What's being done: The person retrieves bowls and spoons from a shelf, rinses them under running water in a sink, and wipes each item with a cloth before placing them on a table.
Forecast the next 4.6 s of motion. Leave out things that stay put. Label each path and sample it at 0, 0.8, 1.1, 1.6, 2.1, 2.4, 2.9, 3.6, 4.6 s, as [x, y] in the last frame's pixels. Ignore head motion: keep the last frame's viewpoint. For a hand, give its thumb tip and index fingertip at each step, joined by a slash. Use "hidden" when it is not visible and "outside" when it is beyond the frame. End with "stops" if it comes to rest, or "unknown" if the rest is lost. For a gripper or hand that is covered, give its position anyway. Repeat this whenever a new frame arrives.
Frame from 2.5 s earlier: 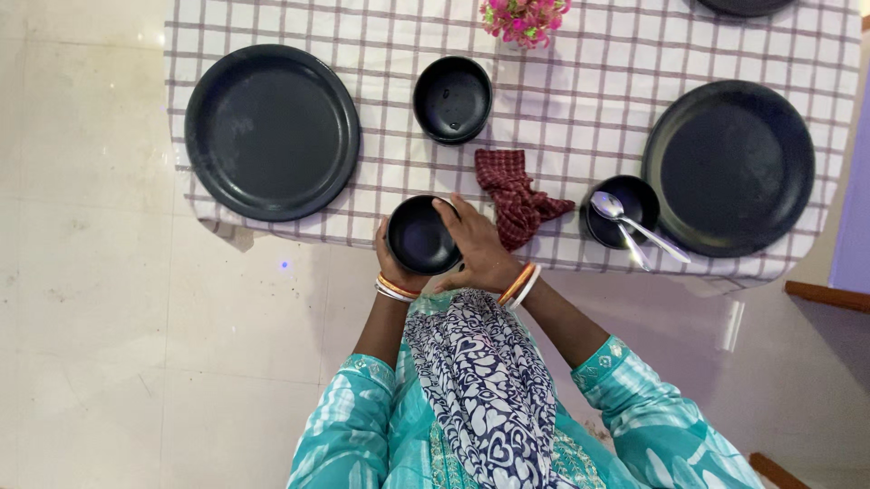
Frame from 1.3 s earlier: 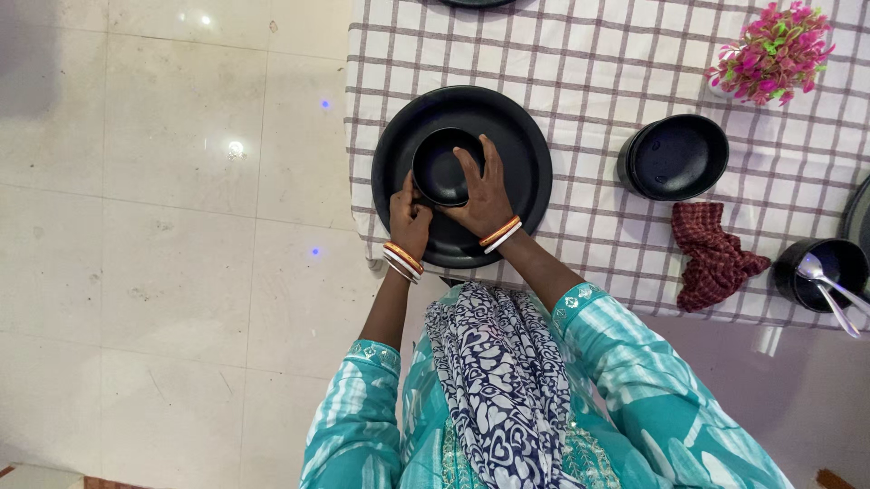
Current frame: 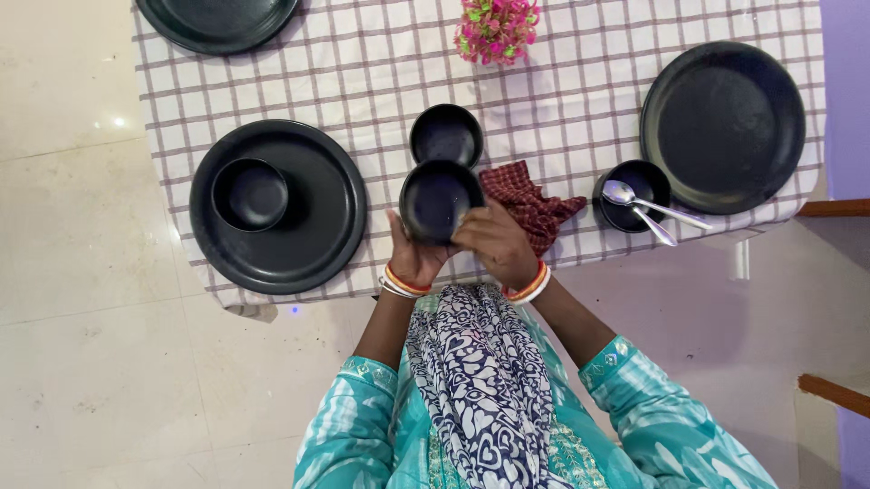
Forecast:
small black bowl: [440, 202] [457, 276] [400, 328] [380, 378] [428, 381] [428, 356] [434, 343] [416, 336] [421, 335]
red checked cloth: [527, 205] [491, 255] [456, 306] [405, 382] [423, 342] [454, 398] [465, 391] [465, 379] [453, 365]
left hand: [388, 211]/[438, 193] [426, 269]/[454, 255] [398, 341]/[382, 299] [366, 389]/[363, 353] [392, 369]/[413, 348] [399, 368]/[405, 335] [411, 347]/[414, 320] [389, 345]/[397, 316] [400, 346]/[400, 316]
right hand: [462, 240]/[455, 239] [462, 308]/[452, 304] [420, 332]/[411, 315] [389, 384]/[380, 360] [435, 409]/[417, 407] [453, 406]/[427, 384] [458, 388]/[442, 389] [454, 381]/[437, 380] [444, 364]/[428, 338]

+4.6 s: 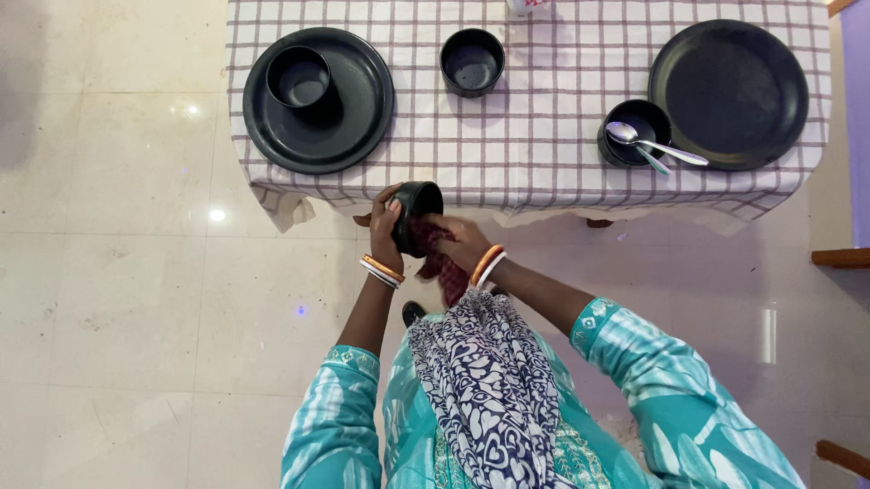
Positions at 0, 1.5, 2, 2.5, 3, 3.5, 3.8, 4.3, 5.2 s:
small black bowl: [416, 217] [440, 245] [443, 239] [447, 233] [451, 230] [452, 238] [456, 228] [445, 228] [423, 230]
red checked cloth: [440, 258] [448, 203] [447, 211] [468, 232] [474, 229] [488, 256] [488, 225] [427, 213] [430, 213]
left hand: [394, 206]/[400, 187] [409, 219]/[432, 243] [397, 218]/[439, 214] [404, 236]/[437, 238] [414, 227]/[428, 248] [434, 240]/[417, 227] [425, 208]/[428, 241] [417, 208]/[430, 208] [391, 212]/[427, 211]
right hand: [432, 239]/[422, 215] [452, 231]/[448, 210] [439, 257]/[424, 232] [481, 197]/[470, 180] [476, 186]/[468, 168] [507, 205]/[473, 196] [493, 181]/[477, 174] [423, 246]/[427, 208] [425, 233]/[429, 197]

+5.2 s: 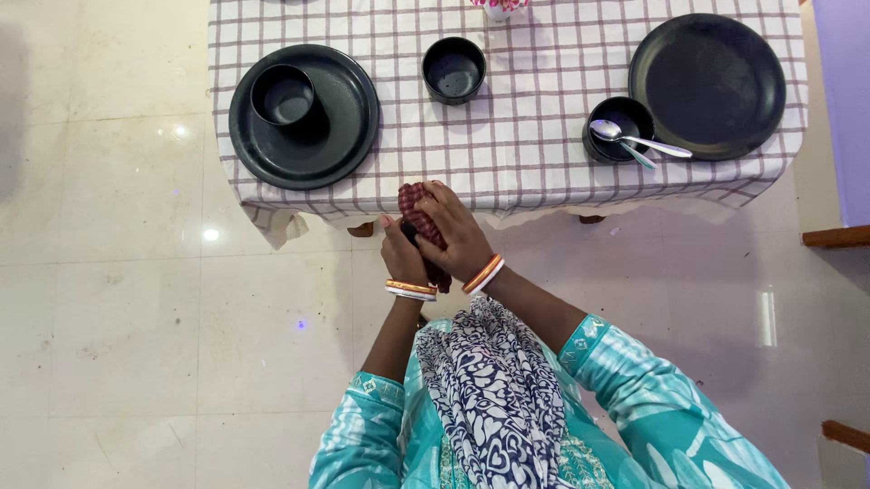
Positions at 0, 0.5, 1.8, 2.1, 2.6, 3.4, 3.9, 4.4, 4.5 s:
small black bowl: [415, 238] hidden [455, 236] [451, 239] [448, 213] [449, 213] [463, 220] [439, 243] [433, 249]
red checked cloth: [420, 221] [418, 221] [481, 265] [485, 238] [484, 249] [470, 229] [500, 249] [469, 293] [473, 295]
left hand: [381, 222]/[418, 218] [386, 220]/[422, 224] [360, 218]/[405, 241] [411, 203]/[432, 238] [388, 216]/[423, 205] [402, 222]/[431, 220] [402, 232]/[445, 213] [404, 236]/[432, 204] [402, 238]/[432, 210]
right hand: [417, 241]/[418, 205] [420, 249]/[417, 222] [507, 216]/[491, 197] [472, 225]/[467, 200] [501, 203]/[494, 184] [471, 183]/[469, 165] [506, 212]/[501, 190] [434, 275]/[423, 268] [447, 289]/[435, 280]

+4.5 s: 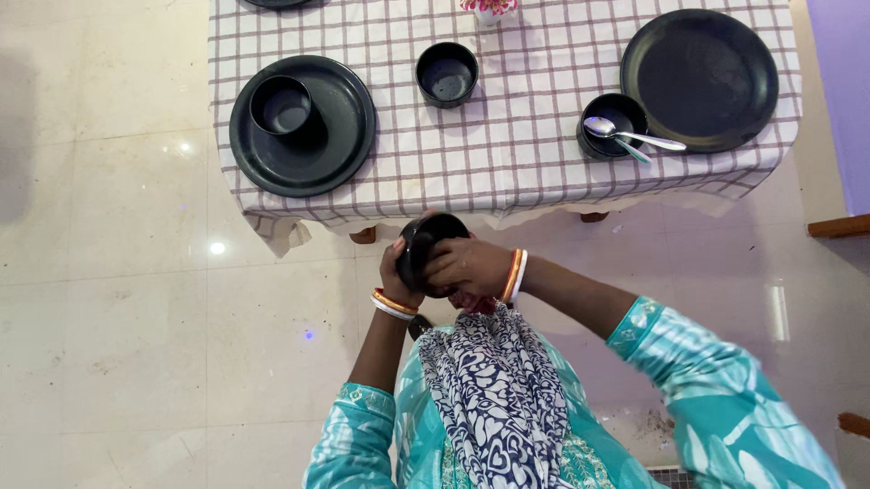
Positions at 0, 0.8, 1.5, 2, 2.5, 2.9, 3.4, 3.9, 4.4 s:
small black bowl: [431, 251] [419, 222] [456, 149] [553, 101] [704, 84] [708, 65] [721, 49] [704, 59] [704, 59]
red checked cloth: [473, 297] [441, 273] [499, 138] [512, 142] [512, 142] [512, 142] [512, 142] [496, 138] [478, 157]
left hand: [401, 243]/[430, 215] [398, 218]/[411, 187] [415, 140]/[444, 123] [518, 90]/[526, 80] [671, 80]/[670, 67] [669, 81]/[665, 56] [672, 90]/[663, 62] [483, 118]/[481, 99] [456, 122]/[455, 113]
right hand: [447, 292]/[435, 283] [425, 236]/[414, 225] [498, 122]/[492, 105] [543, 138]/[576, 65] [691, 111]/[742, 55] [700, 87]/[750, 29] [693, 81]/[748, 24] [508, 144]/[507, 112] [485, 151]/[493, 137]

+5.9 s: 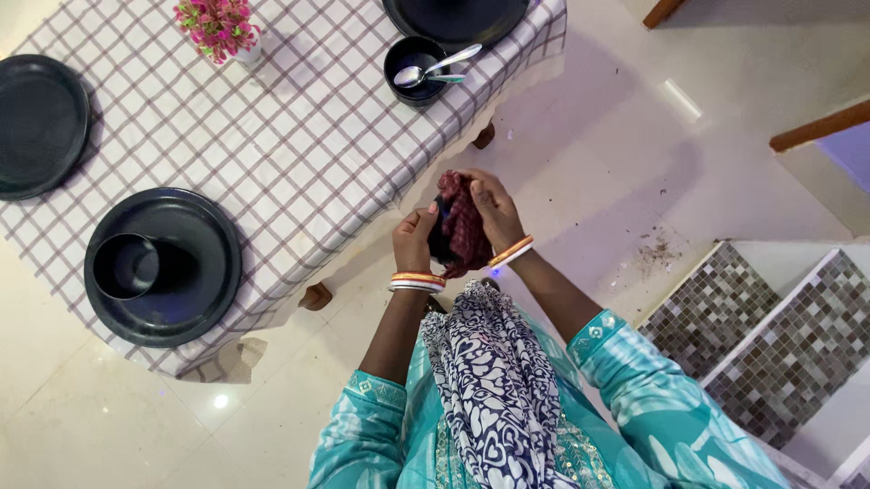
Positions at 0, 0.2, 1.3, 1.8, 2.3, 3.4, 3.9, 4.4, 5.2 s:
small black bowl: [443, 231] [436, 221] [469, 195] [488, 199] [462, 209] [736, 91] outside outside outside
red checked cloth: [464, 224] [491, 216] [481, 186] [487, 187] [503, 162] [731, 148] outside outside outside
left hand: [431, 206]/[438, 218] [410, 206]/[413, 214] [475, 197]/[474, 202] [450, 186]/[463, 209] [433, 169]/[469, 201] [654, 54]/[699, 69] outside outside outside
right hand: [476, 184]/[461, 174] [505, 190]/[505, 168] [489, 185]/[492, 167] [517, 165]/[509, 145] [480, 204]/[489, 169] [833, 75]/[809, 69] outside outside outside

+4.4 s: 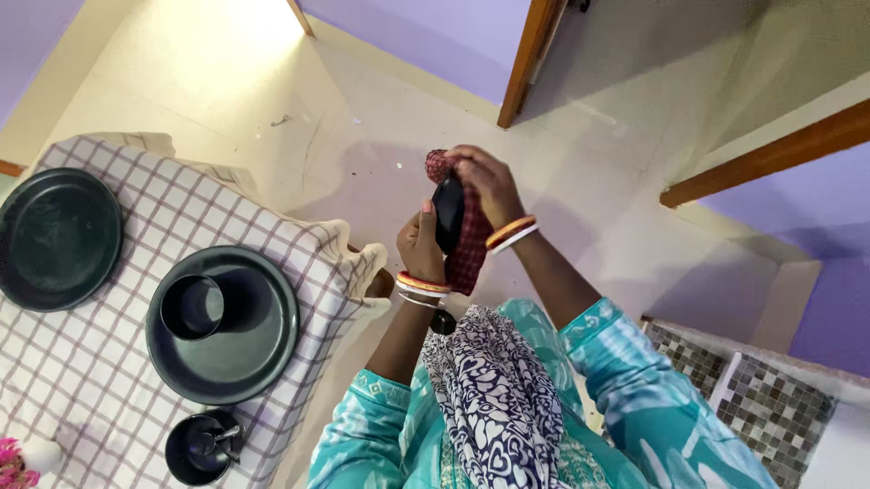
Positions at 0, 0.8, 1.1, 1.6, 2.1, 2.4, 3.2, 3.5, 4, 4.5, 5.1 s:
small black bowl: [447, 212] [452, 108] [435, 126] [306, 68] [191, 25] [166, 26] [124, 83] [104, 124] [108, 137] [184, 218] [47, 190]
red checked cloth: [465, 228] [455, 108] [430, 117] [318, 73] [225, 39] [185, 26] [109, 81] [110, 108] [25, 162] [114, 199] [130, 209]
left hand: [425, 205]/[433, 235] [419, 127]/[442, 103] [396, 112]/[414, 107] [277, 69]/[275, 61] [166, 38]/[159, 35] [143, 29]/[153, 30] [93, 101]/[103, 89] [85, 147]/[84, 143] [92, 180]/[87, 154] [206, 221]/[194, 239] [87, 213]/[87, 224]
right hand: [465, 161]/[453, 150] [459, 149]/[436, 110] [466, 119]/[456, 121] [339, 87]/[308, 77] [241, 58]/[213, 41] [208, 29]/[175, 16] [155, 68]/[115, 81] [131, 93]/[110, 116] [64, 109]/[65, 120] [120, 180]/[103, 195] [64, 158]/outside

